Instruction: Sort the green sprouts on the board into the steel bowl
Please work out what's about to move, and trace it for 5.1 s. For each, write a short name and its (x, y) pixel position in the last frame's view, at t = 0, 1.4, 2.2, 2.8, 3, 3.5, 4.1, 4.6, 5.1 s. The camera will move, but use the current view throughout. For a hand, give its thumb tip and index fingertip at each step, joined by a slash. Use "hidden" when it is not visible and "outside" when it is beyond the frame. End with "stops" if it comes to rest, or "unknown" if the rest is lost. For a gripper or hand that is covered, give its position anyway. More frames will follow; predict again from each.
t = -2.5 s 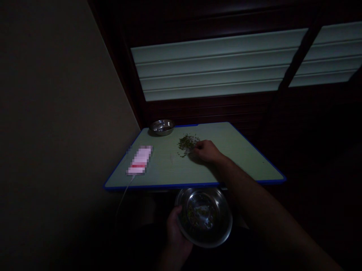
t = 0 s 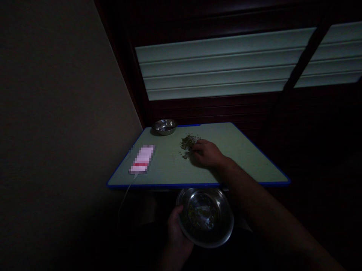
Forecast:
clear plastic scraper: (190, 153) (195, 150) (190, 154) (186, 157) (186, 160) (190, 166) (194, 165) (192, 171) (196, 177)
small clump of green sprouts: hidden hidden (186, 160) (185, 162) (186, 165) (193, 173) (194, 172) (194, 177) (197, 183)

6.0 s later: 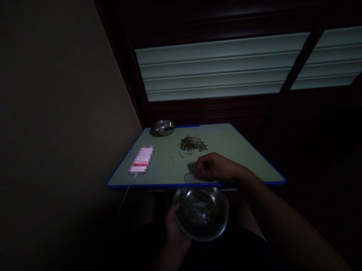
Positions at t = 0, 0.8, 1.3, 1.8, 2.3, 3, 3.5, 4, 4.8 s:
clear plastic scraper: (195, 177) (193, 148) (193, 155) (191, 159) (188, 160) (185, 151) (186, 150) (186, 149) (186, 153)
right hand: (200, 177)/(199, 174) (198, 150)/(200, 151) (196, 155)/(198, 155) (192, 161)/(193, 159) (187, 161)/(188, 161) (187, 149)/(186, 149) (188, 150)/(186, 150) (187, 148)/(186, 148) (192, 150)/(190, 151)

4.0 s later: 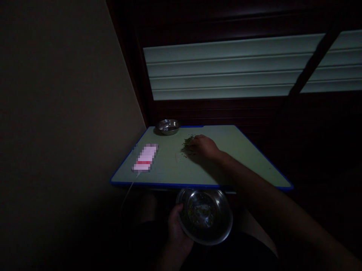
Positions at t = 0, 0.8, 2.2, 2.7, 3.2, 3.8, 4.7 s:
right hand: (191, 148)/(190, 148) (196, 151)/(193, 151) (193, 153)/(191, 153) (193, 153)/(192, 153) (192, 151)/(190, 151) (196, 154)/(193, 155) (199, 153)/(196, 153)

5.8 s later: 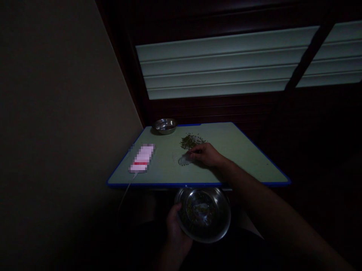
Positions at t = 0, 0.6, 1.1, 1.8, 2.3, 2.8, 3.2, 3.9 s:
clear plastic scraper: (185, 160) (188, 167) (191, 161) (193, 173) (194, 177) (191, 159) (195, 155) (190, 153)
small clump of green sprouts: (184, 165) (188, 173) (192, 175) (192, 178) hidden hidden hidden hidden
right hand: (189, 157)/(187, 154) (190, 163)/(186, 160) (196, 159)/(195, 156) (192, 170)/(195, 165) (192, 175)/(194, 170) (197, 156)/(199, 155) (201, 155)/(201, 156) (191, 156)/(192, 156)

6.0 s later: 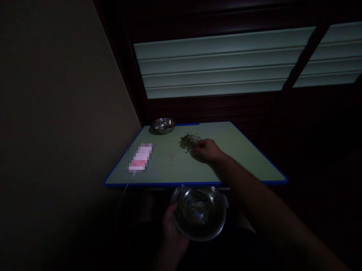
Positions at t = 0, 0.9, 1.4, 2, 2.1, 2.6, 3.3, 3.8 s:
clear plastic scraper: (193, 150) (193, 150) (192, 150) (187, 153) (187, 153) (191, 152) (197, 146) (196, 146)

